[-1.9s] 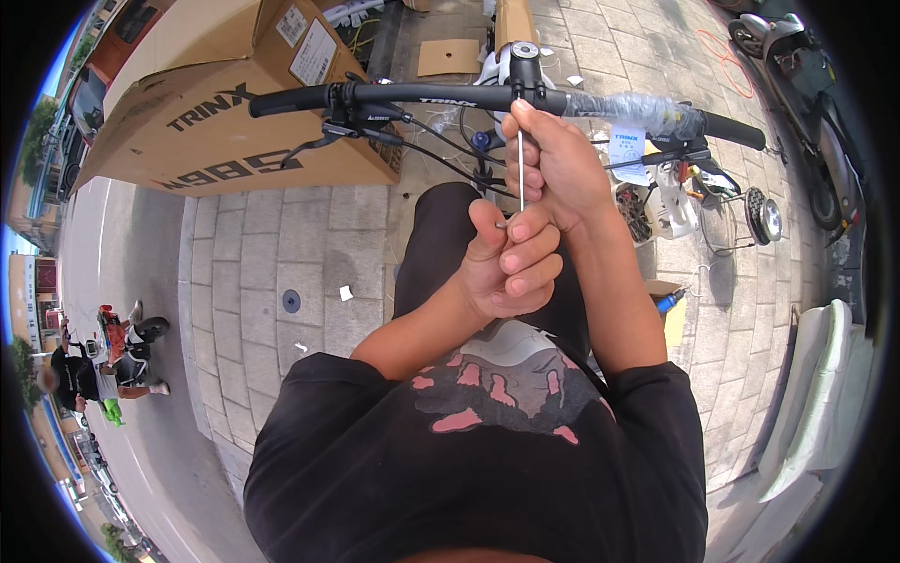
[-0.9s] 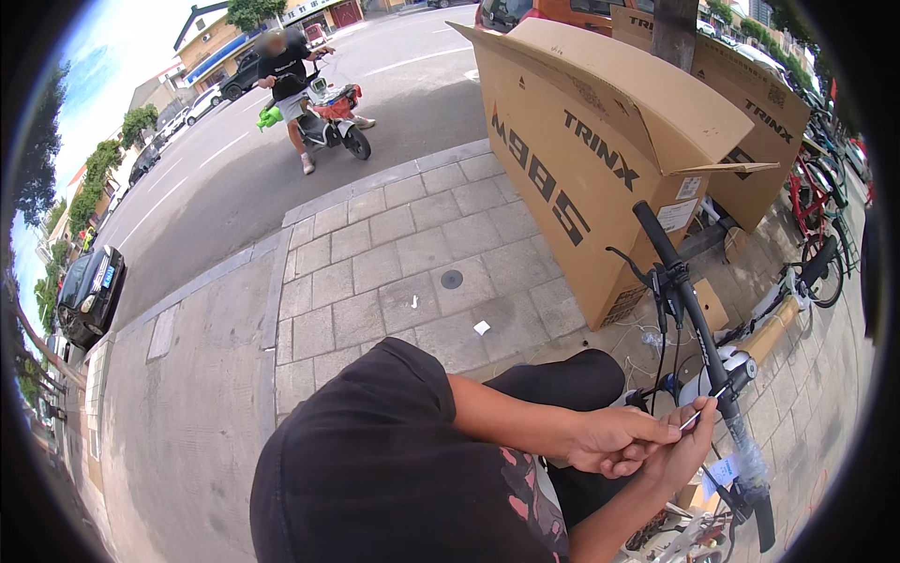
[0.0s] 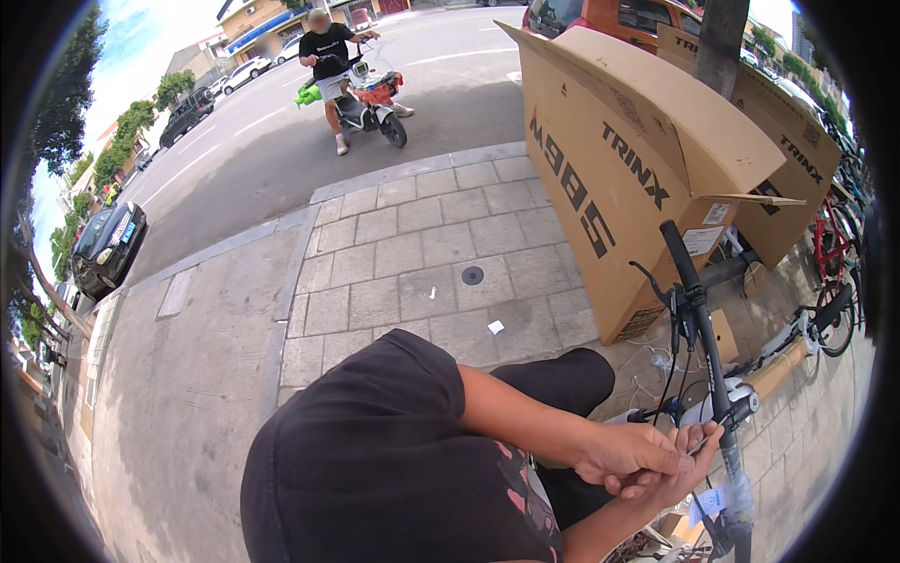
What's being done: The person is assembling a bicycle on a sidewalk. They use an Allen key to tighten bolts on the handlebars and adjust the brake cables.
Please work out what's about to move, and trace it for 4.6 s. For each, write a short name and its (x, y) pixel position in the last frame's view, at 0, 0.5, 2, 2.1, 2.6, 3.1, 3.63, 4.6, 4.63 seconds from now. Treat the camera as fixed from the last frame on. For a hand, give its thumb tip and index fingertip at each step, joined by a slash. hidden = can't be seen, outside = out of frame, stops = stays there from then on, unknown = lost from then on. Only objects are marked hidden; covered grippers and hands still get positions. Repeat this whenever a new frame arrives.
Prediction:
left hand: (689, 460)/(660, 484) (657, 471)/(656, 453) (690, 461)/(664, 483) (695, 459)/(667, 479) (652, 464)/(644, 450) (680, 464)/(633, 493) (676, 478)/(645, 475) (680, 466)/(646, 490) (678, 469)/(645, 485)
right hand: (721, 428)/(708, 430) (712, 447)/(696, 442) (717, 446)/(700, 441) (720, 445)/(702, 441) (711, 443)/(690, 439) (716, 447)/(696, 449) (716, 455)/(699, 448) (720, 442)/(702, 443) (719, 442)/(701, 443)

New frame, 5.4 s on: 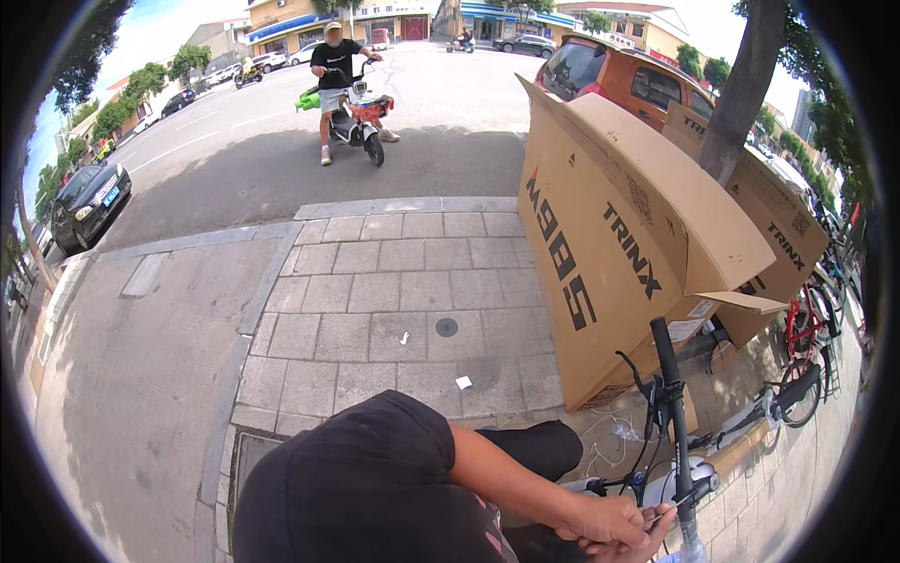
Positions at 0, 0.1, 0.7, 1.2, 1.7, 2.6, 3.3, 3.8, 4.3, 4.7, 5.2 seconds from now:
silver Allen key: (665, 511) (661, 512) (671, 506) (664, 511) (669, 506) (671, 509) (661, 516) (663, 512) (635, 528) stops
left hand: (642, 539)/(616, 541) (628, 536)/(612, 526) (623, 540)/(618, 522) (640, 534)/(603, 535) (643, 527)/(622, 524) (656, 517)/(638, 540) (629, 544)/(618, 532) (631, 540)/(610, 536) (610, 536)/(585, 555) (606, 539)/(585, 558) (609, 534)/(590, 552)
right hand: (678, 502)/(658, 500) (677, 499)/(656, 499) (657, 522)/(656, 515) (671, 517)/(650, 520) (670, 514)/(651, 510) (681, 518)/(652, 519) (672, 518)/(651, 514) (670, 514)/(650, 514) (643, 528)/(620, 530) stops

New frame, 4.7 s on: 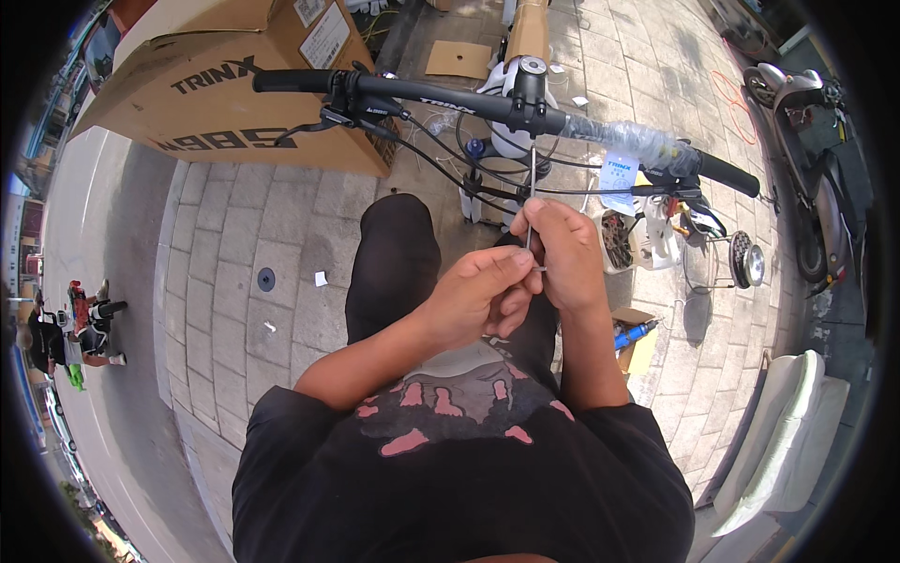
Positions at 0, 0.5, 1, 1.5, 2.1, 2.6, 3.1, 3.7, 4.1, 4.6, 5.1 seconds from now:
silver Allen key: (532, 205) (531, 197) (536, 188) (545, 185) (544, 181) (546, 173) (545, 185) (539, 179) (543, 180) (542, 178) (544, 172)
left hand: (520, 252)/(533, 287) (517, 240)/(529, 274) (532, 224)/(531, 257) (550, 246)/(522, 261) (539, 217)/(536, 250) (552, 237)/(527, 256) (559, 243)/(531, 245) (530, 221)/(528, 265) (536, 226)/(523, 252) (539, 224)/(541, 265) (542, 253)/(518, 246)
right hand: (536, 202)/(517, 230) (533, 193)/(517, 220) (551, 176)/(541, 199) (559, 170)/(553, 193) (563, 160)/(552, 190) (568, 173)/(545, 178) (563, 166)/(541, 185) (557, 173)/(543, 185) (559, 166)/(540, 183) (562, 174)/(536, 181) (556, 173)/(537, 190)

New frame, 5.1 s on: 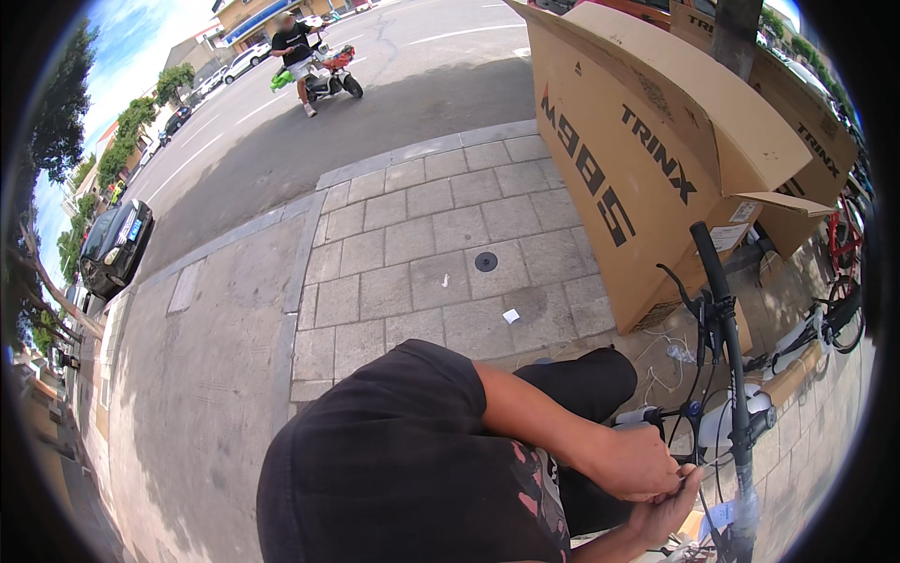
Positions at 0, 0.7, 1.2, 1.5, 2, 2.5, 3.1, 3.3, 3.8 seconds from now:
silver Allen key: (706, 469) (704, 475) (704, 472) (704, 472) (690, 475) (701, 469) (731, 486) (735, 478) (745, 467)
left hand: (654, 502)/(651, 483) (666, 499)/(654, 485) (666, 499)/(658, 484) (688, 491)/(653, 511) (676, 506)/(654, 501) (659, 507)/(654, 491) (717, 432)/(749, 415) (709, 445)/(753, 414) (714, 451)/(753, 407)
right hand: (704, 475)/(689, 472) (710, 483)/(699, 470) (702, 482)/(692, 469) (694, 493)/(703, 473) (699, 481)/(689, 476) (703, 467)/(685, 466) (728, 482)/(722, 473) (732, 474)/(729, 465) (740, 463)/(733, 458)

